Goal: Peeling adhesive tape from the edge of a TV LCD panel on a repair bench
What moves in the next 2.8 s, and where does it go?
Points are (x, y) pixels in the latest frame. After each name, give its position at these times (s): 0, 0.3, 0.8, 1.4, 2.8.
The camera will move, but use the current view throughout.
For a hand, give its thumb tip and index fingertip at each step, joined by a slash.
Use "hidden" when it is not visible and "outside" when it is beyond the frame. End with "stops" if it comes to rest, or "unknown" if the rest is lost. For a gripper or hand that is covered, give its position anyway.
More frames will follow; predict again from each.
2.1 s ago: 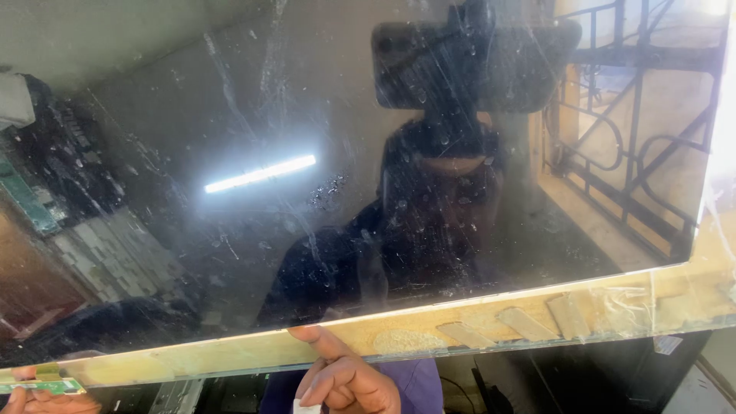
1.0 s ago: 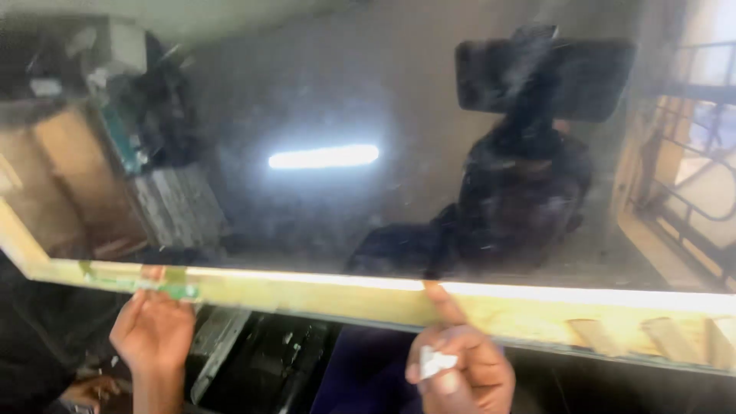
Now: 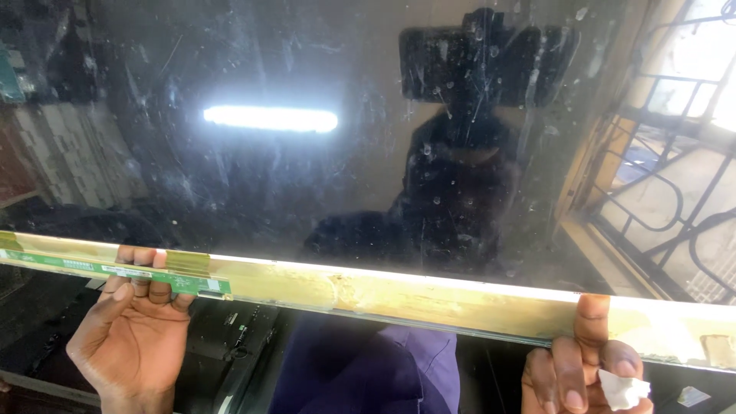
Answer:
large glossy black LCD panel: (362, 109) (357, 110) (333, 102) (340, 100) (493, 74)
left hand: (125, 287)/(139, 251) (126, 289)/(138, 251) (123, 290)/(134, 251) (124, 291)/(133, 251) (78, 181)/(100, 156)
right hand: (644, 400)/(625, 378) (646, 398)/(627, 375) (632, 372)/(635, 369) (644, 388)/(634, 372) (610, 392)/(616, 376)

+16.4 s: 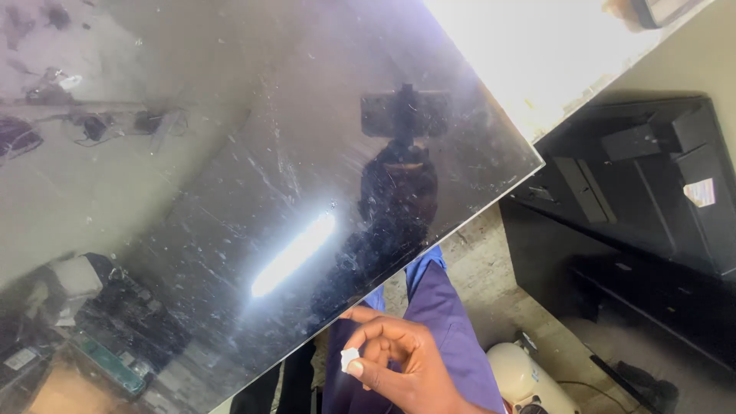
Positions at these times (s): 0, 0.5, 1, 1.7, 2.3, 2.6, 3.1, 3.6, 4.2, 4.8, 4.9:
large glossy black LCD panel: (190, 161) (197, 122) stops
small white tissue wad: (348, 360) (414, 282) (450, 248) (434, 250) (451, 238) (453, 236) (426, 257) (441, 245) (440, 247) (438, 249) (456, 233)
right hand: (346, 360)/(346, 354) (415, 294)/(419, 282) (456, 251)/(450, 249) (447, 247)/(437, 259) (462, 238)/(453, 248) (461, 234)/(457, 243) (437, 256)/(427, 261) (448, 247)/(437, 251) (453, 247)/(439, 259) (446, 249)/(441, 257) (469, 233)/(457, 247)

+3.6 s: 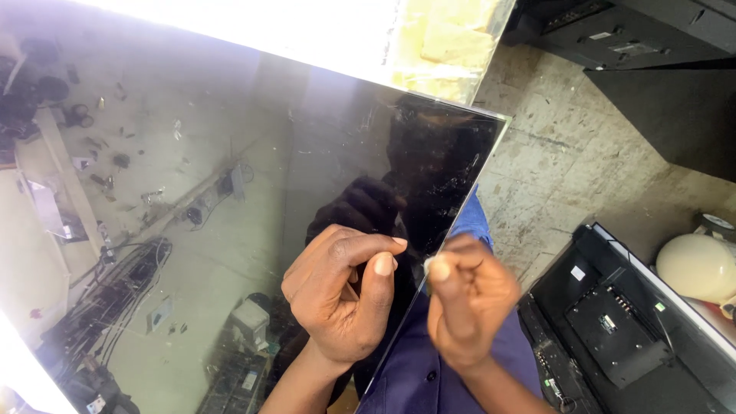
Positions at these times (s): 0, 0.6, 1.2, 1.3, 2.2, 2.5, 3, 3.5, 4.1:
small white tissue wad: (430, 265) (425, 271) (425, 273) (441, 244) (440, 244) (439, 247) (454, 241) (442, 256) (438, 257)
right hand: (438, 266)/(432, 270) (436, 269)/(434, 282) (433, 272)/(435, 279) (452, 242)/(454, 256) (452, 245)/(450, 254) (451, 248)/(450, 256) (458, 245)/(456, 249) (439, 266)/(441, 256) (435, 266)/(438, 261)

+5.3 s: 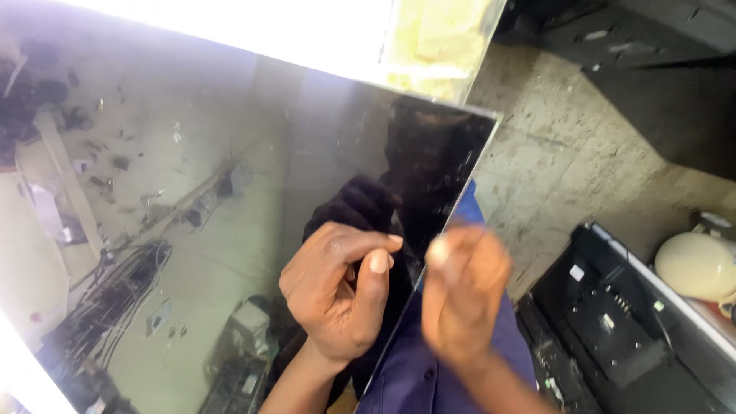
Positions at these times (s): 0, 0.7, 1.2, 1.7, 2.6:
small white tissue wad: (435, 247) (422, 273) (417, 287) (421, 277) (419, 281)
right hand: (438, 256)/(445, 248) (434, 276)/(436, 278) (421, 291)/(429, 297) (432, 279)/(430, 281) (425, 285)/(431, 287)

